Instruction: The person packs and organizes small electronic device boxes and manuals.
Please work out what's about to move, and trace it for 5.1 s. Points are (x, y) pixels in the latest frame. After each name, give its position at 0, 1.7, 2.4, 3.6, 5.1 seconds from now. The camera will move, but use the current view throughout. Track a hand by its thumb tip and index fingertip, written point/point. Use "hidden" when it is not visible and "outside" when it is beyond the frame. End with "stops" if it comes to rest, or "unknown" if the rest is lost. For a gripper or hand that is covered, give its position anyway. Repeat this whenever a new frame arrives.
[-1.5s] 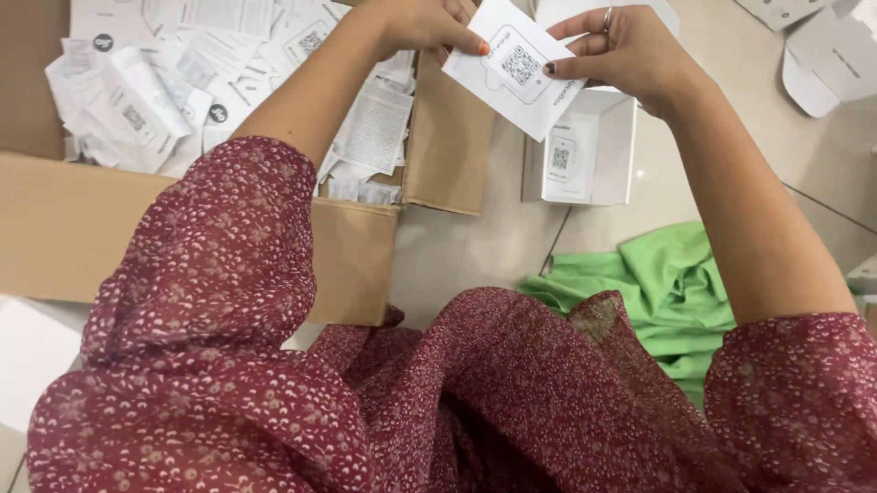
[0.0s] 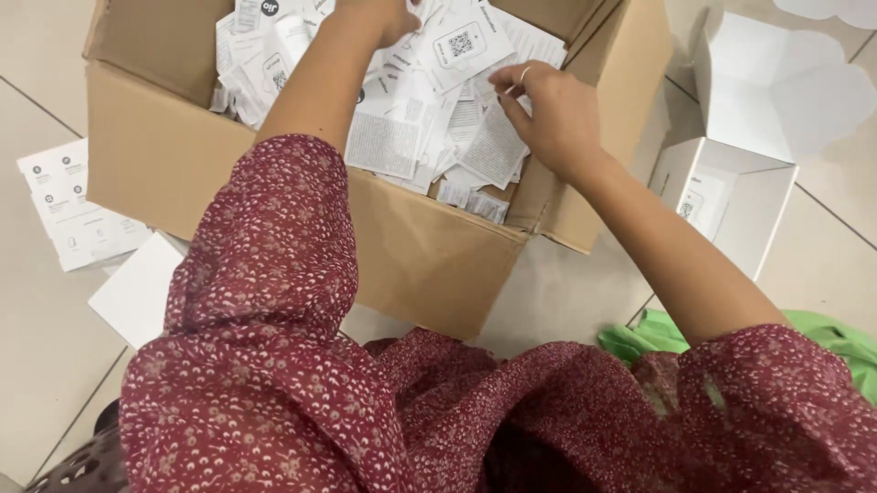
Jio warranty card: hidden (427, 56) (664, 75) (674, 179) (674, 179)
left hand: (416, 41)/(420, 20) (401, 48)/(406, 35) (656, 25)/(652, 16) (514, 51)/(515, 49) (738, 92)/(744, 74)
right hand: (504, 94)/(497, 82) (515, 77)/(509, 64) (694, 61)/(697, 39) (563, 52)/(560, 31) (763, 102)/(767, 97)

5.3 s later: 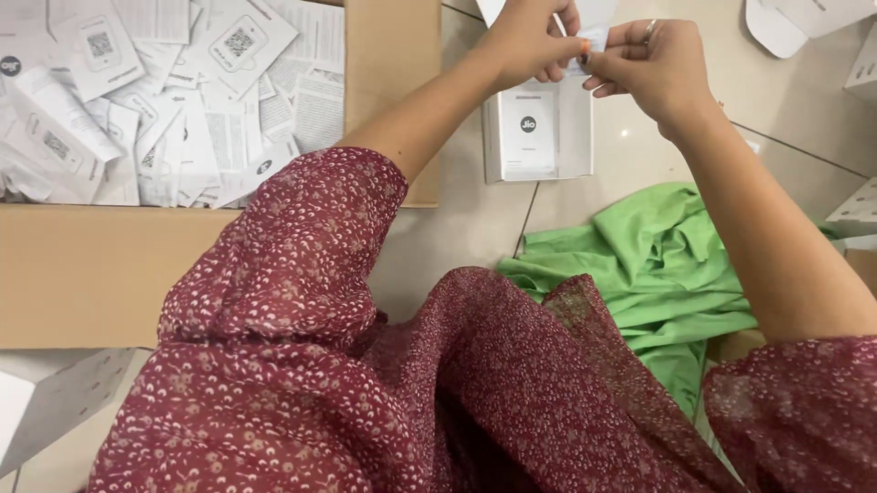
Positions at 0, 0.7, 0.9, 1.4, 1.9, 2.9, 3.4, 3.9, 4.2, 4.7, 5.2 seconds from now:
small white sachet: (589, 41) (475, 153) (438, 188) (438, 188) (438, 188) (438, 188) (438, 188) (438, 188) (438, 188) (438, 188) hidden
white slotted cardboard insert: hidden hidden hidden hidden hidden (721, 393) hidden hidden hidden outside outside
left hand: (582, 46)/(569, 38) (557, 25)/(530, 41) (563, 34)/(542, 49) (629, 24)/(603, 52) outside (787, 375)/(846, 399) (683, 339)/(697, 327) (670, 317)/(687, 307) (667, 317)/(680, 309) outside/(848, 473) outside
right hand: (591, 56)/(594, 48) (587, 63)/(586, 56) (593, 61)/(594, 60) (638, 62)/(646, 40) outside (712, 418)/(699, 417) (711, 370)/(717, 372) (650, 329)/(656, 328) (636, 335)/(647, 332) outside outside

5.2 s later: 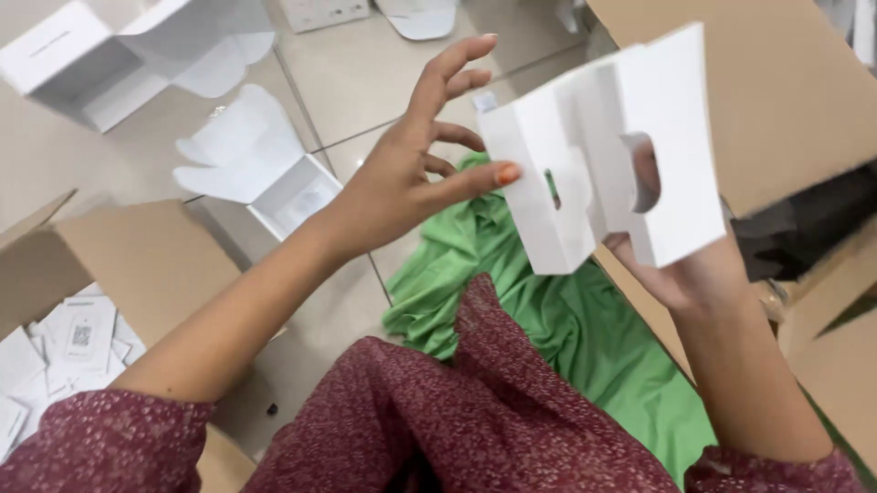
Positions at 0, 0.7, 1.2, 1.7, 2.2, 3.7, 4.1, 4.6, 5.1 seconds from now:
white slotted cardboard insert: (603, 157) (257, 172) (291, 192) (301, 202) (302, 204) (277, 248) stops
left hand: (509, 176)/(495, 75) (241, 174)/(233, 154) (319, 195)/(306, 159) (308, 199)/(296, 184) (295, 196)/(290, 178) (293, 164)/(280, 148) (325, 53)/(299, 38) outside outside
right hand: (664, 151)/(630, 135) (303, 177)/(303, 131) (319, 183)/(314, 132) (334, 176)/(316, 164) (333, 166)/(312, 152) (323, 174)/(322, 164) (340, 87)/(337, 73) outside outside

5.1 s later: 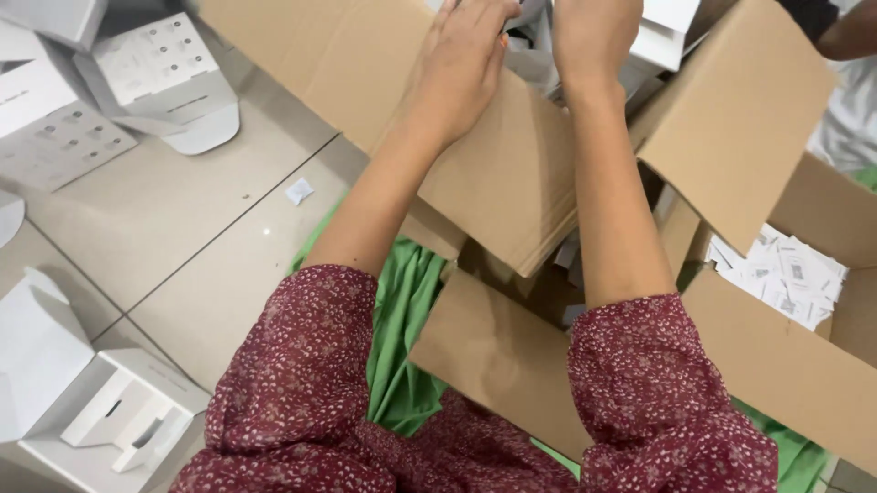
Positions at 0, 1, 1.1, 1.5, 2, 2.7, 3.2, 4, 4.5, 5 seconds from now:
white cardboard cover insert with printed icons: hidden hidden hidden outside (155, 324) (124, 333) (130, 331) (120, 338) (129, 328) (143, 303)
left hand: (502, 37)/(515, 12) (450, 32)/outside (360, 77)/outside outside (82, 292)/(134, 287) (68, 302)/(95, 302) (74, 290)/(98, 314) (134, 357)/(66, 318) (160, 363)/(69, 306) (159, 347)/(91, 290)

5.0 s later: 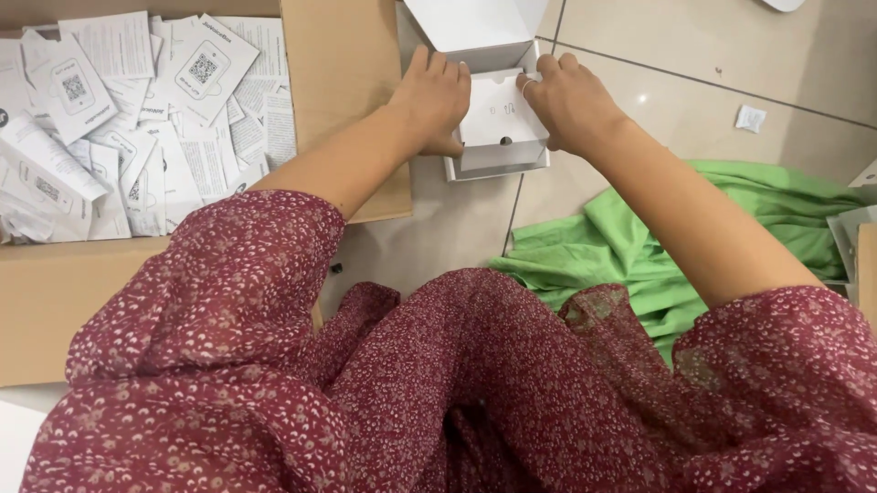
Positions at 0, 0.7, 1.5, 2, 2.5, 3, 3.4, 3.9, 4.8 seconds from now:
white Jio device box: (496, 115) (496, 115) (496, 115) (496, 115) (496, 115) (492, 115) (490, 108) (499, 101) (492, 92)
white cardboard cover insert with printed icons: (500, 110) (487, 98) (499, 101) (492, 93) (487, 94) (487, 94) (487, 94) hidden hidden
left hand: (453, 152)/(458, 66) (447, 147)/(457, 62) (457, 141)/(465, 91) (456, 131)/(452, 89) outside outside (457, 45)/(450, 39) (436, 86)/(442, 57) (469, 54)/(455, 27)
right hand: (557, 143)/(525, 77) (530, 142)/(513, 63) (534, 141)/(562, 64) (517, 144)/(558, 93) (562, 18)/outside (582, 3)/outside (563, 83)/(572, 63) (539, 127)/(544, 101) (552, 111)/(573, 38)

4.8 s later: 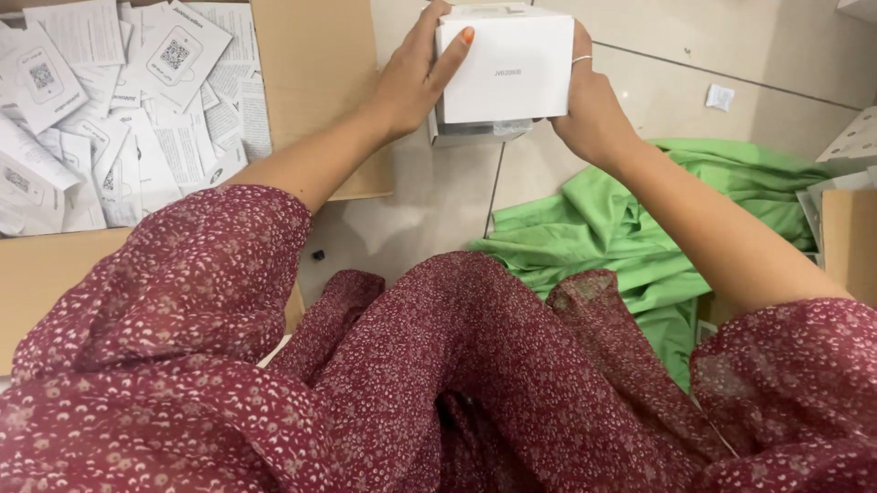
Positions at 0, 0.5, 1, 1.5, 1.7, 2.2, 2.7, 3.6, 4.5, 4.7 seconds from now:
white Jio device box: (493, 79) (491, 103) (490, 104) (491, 93) (471, 112) (379, 10) (384, 11) outside hidden hidden
left hand: (469, 39)/(453, 12) (466, 167)/(473, 89) (468, 99)/(447, 81) (427, 108)/(401, 70) (395, 79)/(348, 48) (408, 116)/(414, 30) (400, 71)/(421, 35) (357, 57)/outside (508, 33)/(500, 10) (470, 8)/outside
right hand: (553, 100)/(574, 23) (560, 143)/(524, 90) (513, 112)/(520, 95) (502, 107)/(526, 85) (490, 122)/(509, 90) (441, 31)/outside outside (434, 44)/outside (615, 40)/outside (646, 75)/(676, 3)

